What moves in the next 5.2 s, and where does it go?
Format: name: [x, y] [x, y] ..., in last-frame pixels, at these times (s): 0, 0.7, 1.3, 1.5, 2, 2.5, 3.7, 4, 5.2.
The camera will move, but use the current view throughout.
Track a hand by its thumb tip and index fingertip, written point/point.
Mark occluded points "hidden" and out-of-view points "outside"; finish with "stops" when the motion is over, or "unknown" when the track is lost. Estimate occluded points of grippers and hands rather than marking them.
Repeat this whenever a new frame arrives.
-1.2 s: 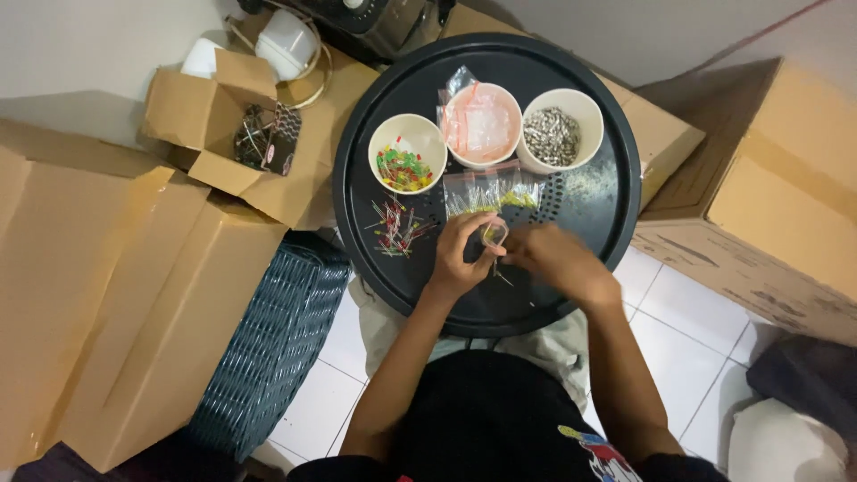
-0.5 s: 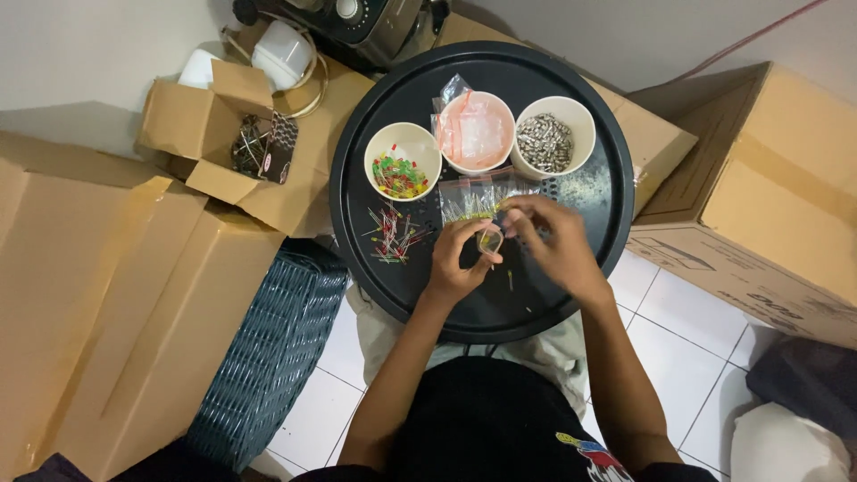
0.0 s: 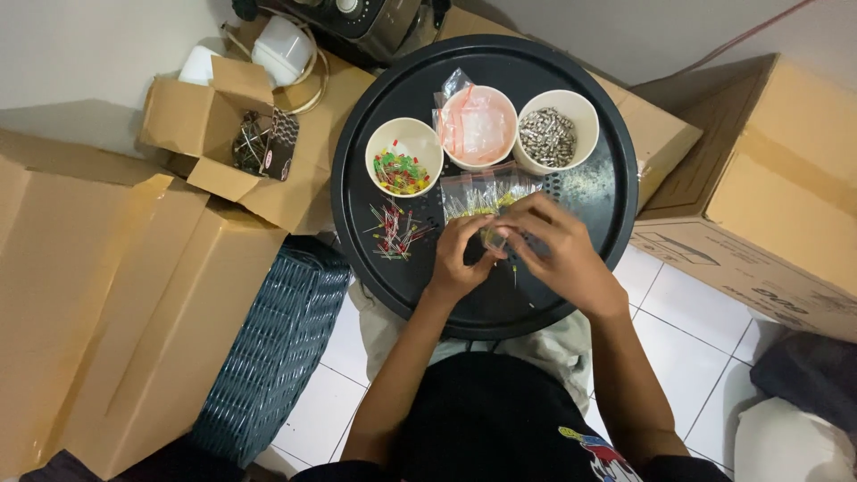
yellow LED: [514, 273] [505, 253] [496, 232] hidden hidden hidden hidden hidden hidden
left hand: [505, 250]/[492, 217] [506, 254]/[492, 216] [503, 247]/[490, 219] [504, 245]/[492, 216] [504, 251]/[492, 216] [499, 250]/[483, 204] [499, 237]/[496, 226] [500, 235]/[491, 224] [501, 240]/[500, 235]
right hand: [500, 227]/[489, 219] [508, 269]/[521, 271] [499, 231]/[493, 215] [502, 226]/[492, 222] [507, 227]/[492, 209] [498, 224]/[507, 220] [499, 226]/[501, 217] [496, 228]/[499, 221] [500, 242]/[499, 234]

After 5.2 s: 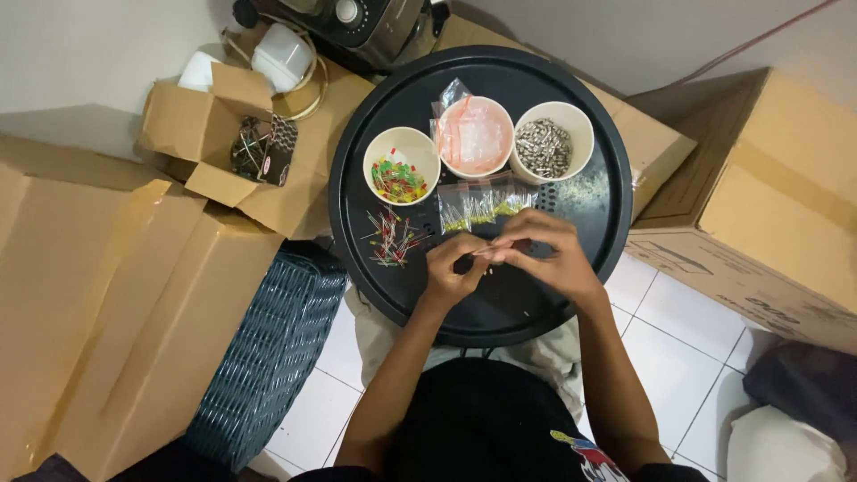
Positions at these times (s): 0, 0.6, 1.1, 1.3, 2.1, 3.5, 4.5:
left hand: [495, 249]/[494, 244] [487, 244]/[487, 240] [485, 245]/[486, 243] [490, 251]/[491, 249] [490, 249]/[491, 248] [474, 248]/[471, 251] [486, 256]/[479, 227]
right hand: [493, 252]/[493, 243] [495, 249]/[497, 243] [500, 251]/[501, 241] [505, 251]/[504, 246] [501, 249]/[496, 246] [489, 277]/[494, 241] [491, 268]/[495, 238]

